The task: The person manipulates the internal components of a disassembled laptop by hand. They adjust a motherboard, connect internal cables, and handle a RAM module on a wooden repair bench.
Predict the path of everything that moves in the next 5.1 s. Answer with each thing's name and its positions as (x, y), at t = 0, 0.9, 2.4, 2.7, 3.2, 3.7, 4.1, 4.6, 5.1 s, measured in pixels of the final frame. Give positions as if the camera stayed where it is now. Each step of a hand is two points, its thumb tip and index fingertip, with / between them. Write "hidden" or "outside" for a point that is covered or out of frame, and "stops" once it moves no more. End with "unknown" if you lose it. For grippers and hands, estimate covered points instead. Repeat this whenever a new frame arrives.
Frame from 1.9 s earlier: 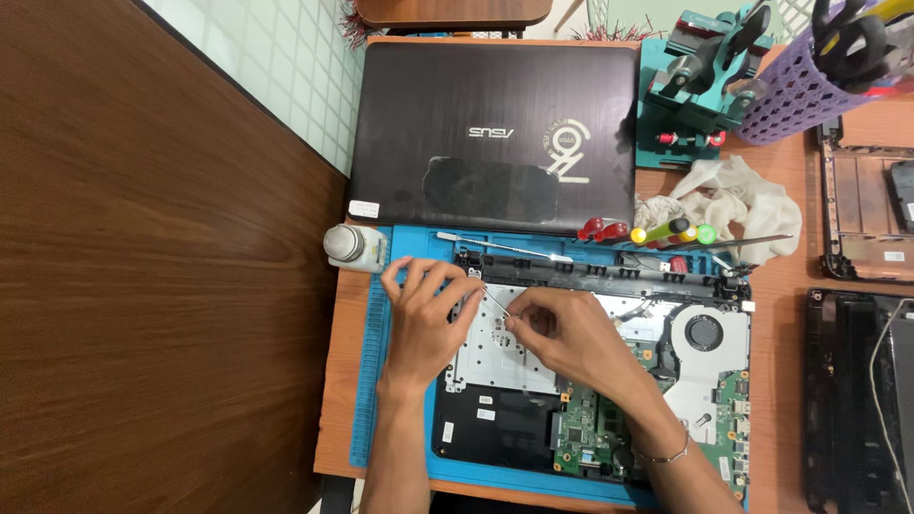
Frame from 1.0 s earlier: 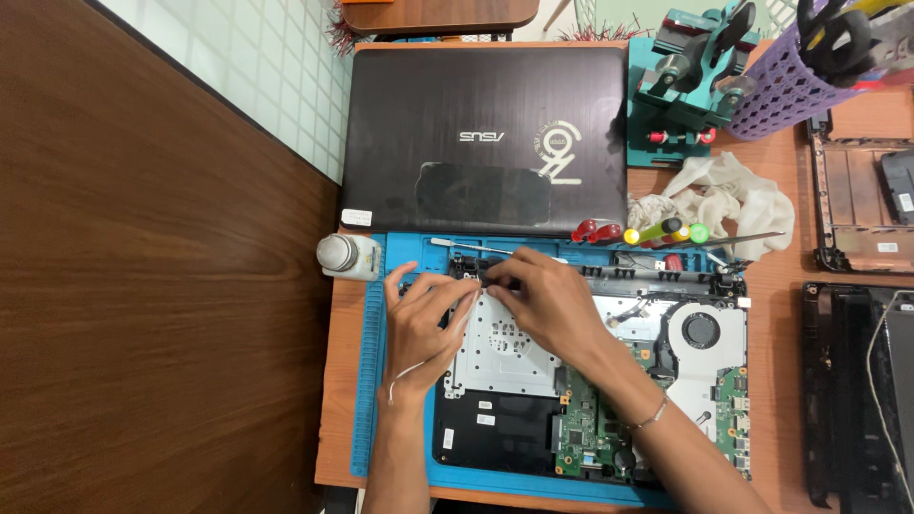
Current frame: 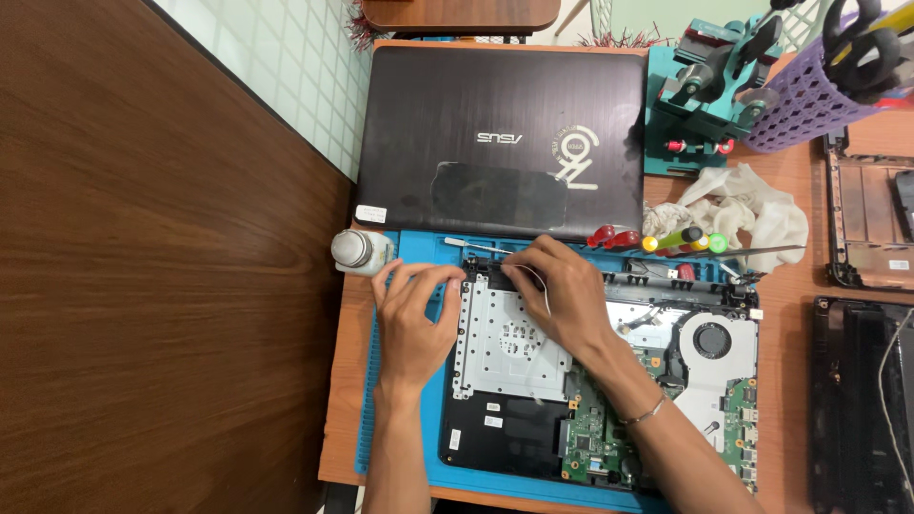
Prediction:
thin white antenna wire: (538, 278) (535, 271) (563, 268) (564, 253) stops
black power jack cable: (660, 307) (660, 307) (660, 307) (660, 307) (660, 307) (660, 307) (660, 307) (660, 307) (676, 318)
left hand: (456, 283)/(461, 279) (457, 283)/(460, 275) (458, 285)/(461, 279) (460, 287)/(463, 281) (461, 285)/(468, 276) (465, 286)/(473, 276) (565, 331)/(569, 317) (654, 354)/(645, 334) (669, 342)/(667, 333)
right hand: (509, 270)/(509, 264) (510, 263)/(511, 257) (581, 319)/(595, 266) (624, 311)/(633, 282) (657, 324)/(660, 293) (719, 345)/(742, 316) (739, 354)/(772, 319) (758, 346)/(773, 323) (760, 347)/(778, 320)

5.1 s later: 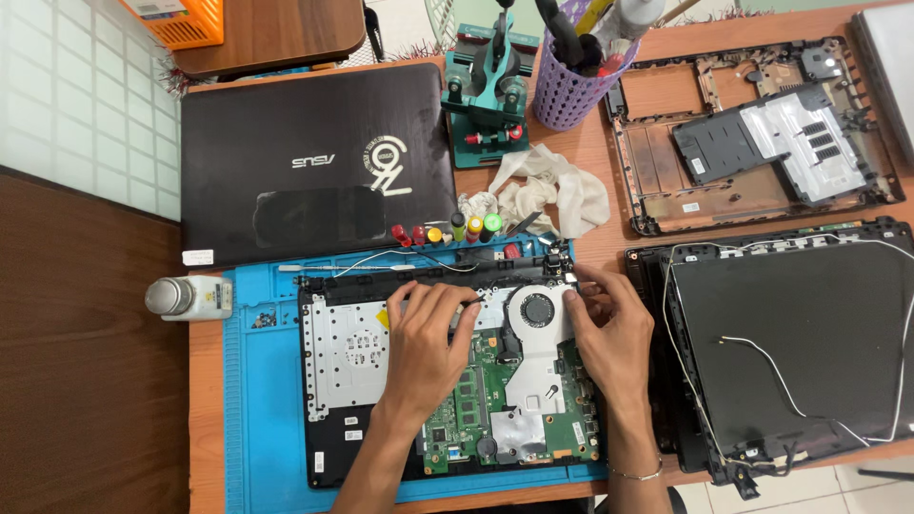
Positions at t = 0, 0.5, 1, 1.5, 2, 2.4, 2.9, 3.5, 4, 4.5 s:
black power jack cable: (514, 284) (520, 285) (520, 285) (517, 280) (525, 287) (563, 290) (645, 283) (713, 201) (703, 169) (717, 174)
left hand: (475, 309)/(472, 301) (482, 309)/(481, 306) (470, 314)/(471, 306) (466, 321)/(471, 305) (483, 335)/(486, 323) (514, 344)/(516, 332) (599, 336)/(602, 324) (690, 216)/(685, 206) (692, 192)/(684, 189) (696, 194)/(691, 184)
right hand: (568, 294)/(578, 266) (570, 293)/(583, 266) (577, 292)/(583, 269) (580, 288)/(581, 270) (615, 306)/(608, 279) (664, 337)/(663, 303) (765, 340)/(758, 297) (798, 210)/(774, 178) (803, 169)/(768, 144) (799, 178)/(787, 157)

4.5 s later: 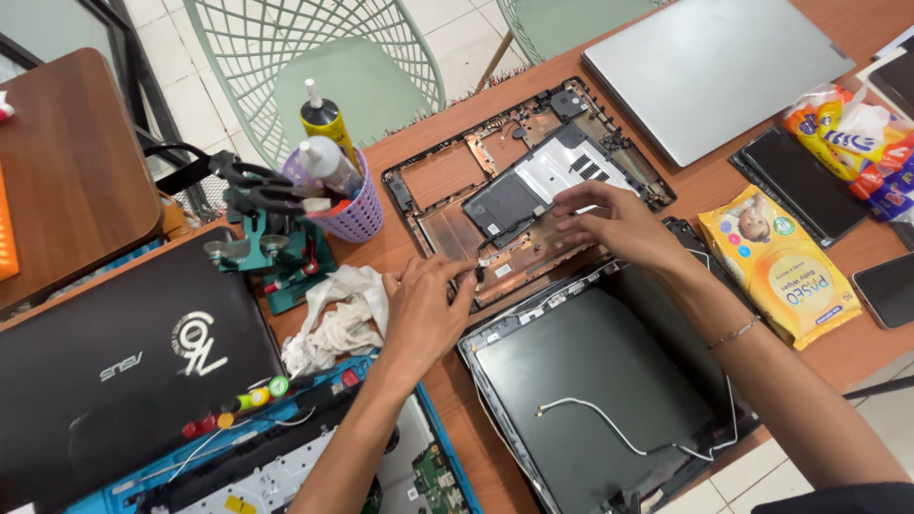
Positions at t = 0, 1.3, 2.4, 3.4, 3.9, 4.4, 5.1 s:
black cable with small plug: (368, 438) (368, 438) (368, 438) (364, 429) (356, 432) (361, 425) (362, 418)
left hand: (473, 280)/(472, 267) outside/(339, 476) (343, 503)/(342, 499) (343, 481)/(335, 476) (319, 493)/(324, 478) (333, 472)/(319, 473) (324, 453)/(323, 447)
right hand: (570, 222)/(557, 203) outside/(401, 511) (400, 441)/(401, 421) (399, 418)/(393, 406) (382, 444)/(380, 417) (398, 423)/(397, 394) (403, 422)/(402, 391)

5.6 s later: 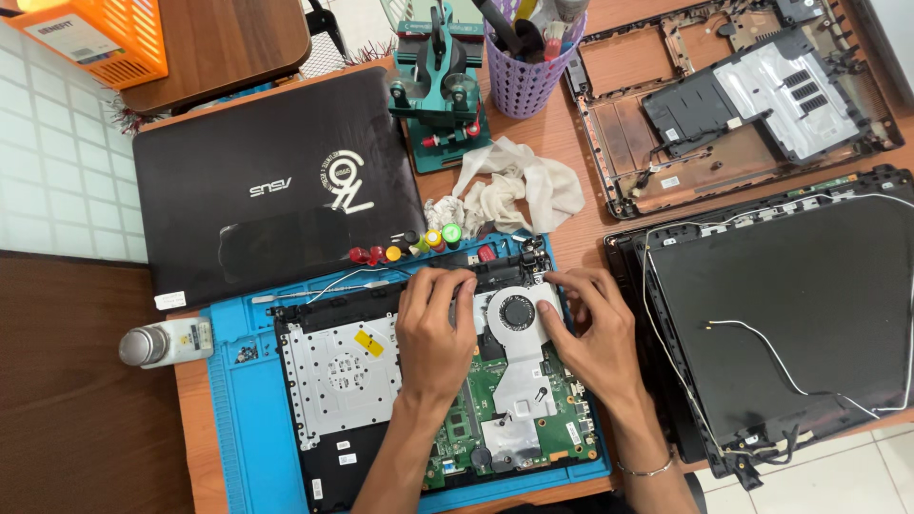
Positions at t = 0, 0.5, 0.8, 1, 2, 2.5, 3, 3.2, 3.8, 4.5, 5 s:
black cable with small plug: (486, 287) (491, 289) (488, 288) (485, 289) (499, 285) (486, 274) (483, 266) (485, 263) (497, 252) (503, 257) (493, 260)
left hand: (468, 284)/(467, 278) (480, 299)/(478, 295) (469, 295)/(465, 289) (462, 283)/(458, 276) (490, 301)/(488, 293) (470, 289)/(464, 283) (474, 289)/(471, 274) (475, 287)/(475, 266) (492, 298)/(485, 233) (492, 295)/(492, 253) (483, 308)/(489, 278)
right hand: (544, 305)/(549, 274) (544, 306)/(549, 274) (544, 305)/(547, 274) (544, 306)/(546, 274) (542, 306)/(546, 277) (528, 301)/(521, 271) (530, 279)/(512, 244) (529, 278)/(509, 240) (534, 252)/(531, 231) (513, 247)/(523, 233) (514, 244)/(516, 227)

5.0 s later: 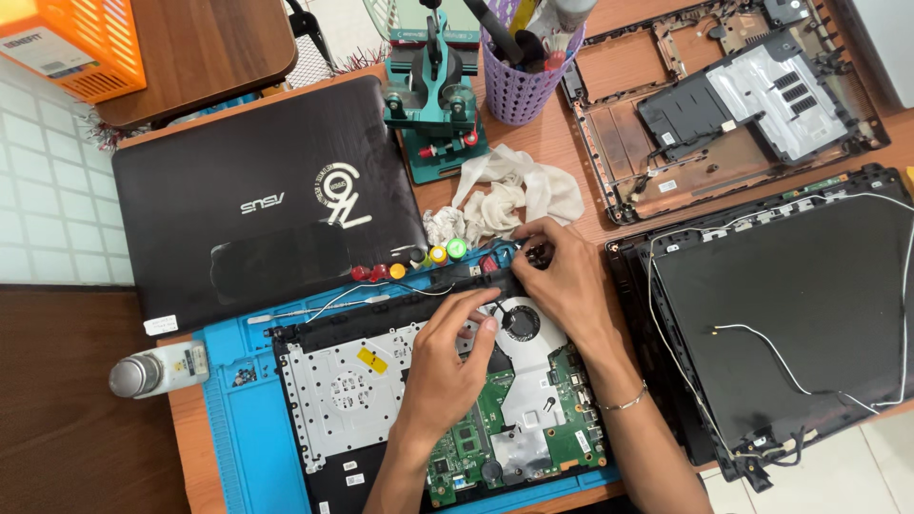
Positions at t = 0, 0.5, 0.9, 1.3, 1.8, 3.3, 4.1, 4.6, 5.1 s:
black cable with small plug: (500, 271) (495, 282) (488, 302) (488, 302) (488, 302) (473, 287) (464, 298) stops
left hand: (494, 322)/(498, 291) (493, 340)/(498, 309) (484, 357)/(486, 322) (478, 386)/(487, 368) (483, 391)/(493, 380) (474, 356)/(478, 337) (478, 375)/(498, 344) (454, 378)/(480, 349) (437, 425)/(432, 413)
right hand: (519, 254)/(520, 236) (522, 266)/(531, 242) (559, 312)/(562, 275) (571, 372)/(560, 362) (571, 372)/(561, 366) (587, 348)/(583, 332) (590, 364)/(588, 316) (590, 358)/(587, 321) (532, 404)/(530, 381)

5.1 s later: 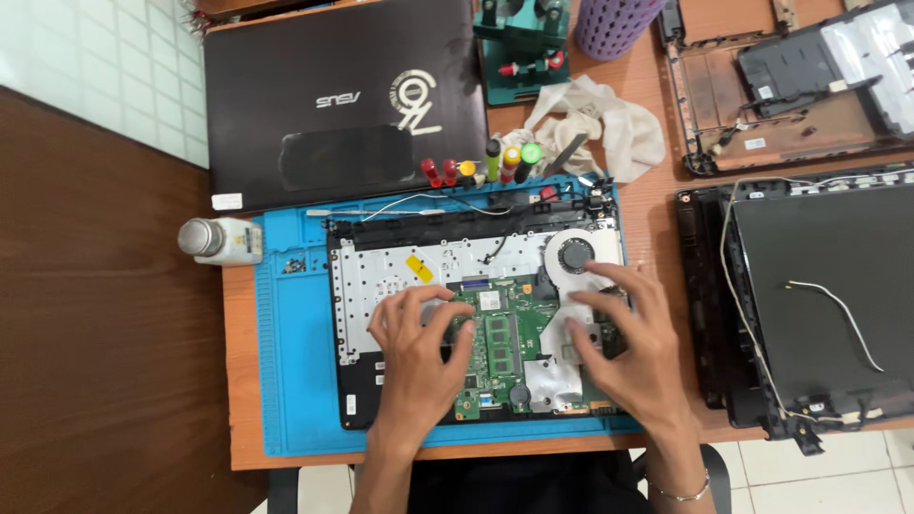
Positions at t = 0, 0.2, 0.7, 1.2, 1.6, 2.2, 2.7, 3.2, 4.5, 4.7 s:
green RAM module: (500, 346) (500, 346) (500, 346) (500, 346) (500, 346) (500, 346) (500, 346) (500, 346) (484, 348) (480, 351)
left hand: (472, 329)/(469, 317) (481, 338)/(477, 326) (488, 351)/(478, 344) (497, 352)/(476, 342) (498, 350)/(473, 333) (495, 350)/(487, 319) (489, 349)/(490, 312) (488, 362)/(476, 358) (470, 356)/(463, 360) (469, 358)/(463, 362)
right hand: (571, 323)/(574, 297) (528, 352)/(527, 328) (511, 354)/(508, 317) (510, 353)/(509, 316) (511, 354)/(507, 325) (508, 350)/(501, 323) (516, 345)/(511, 327) (516, 347)/(511, 320) stops

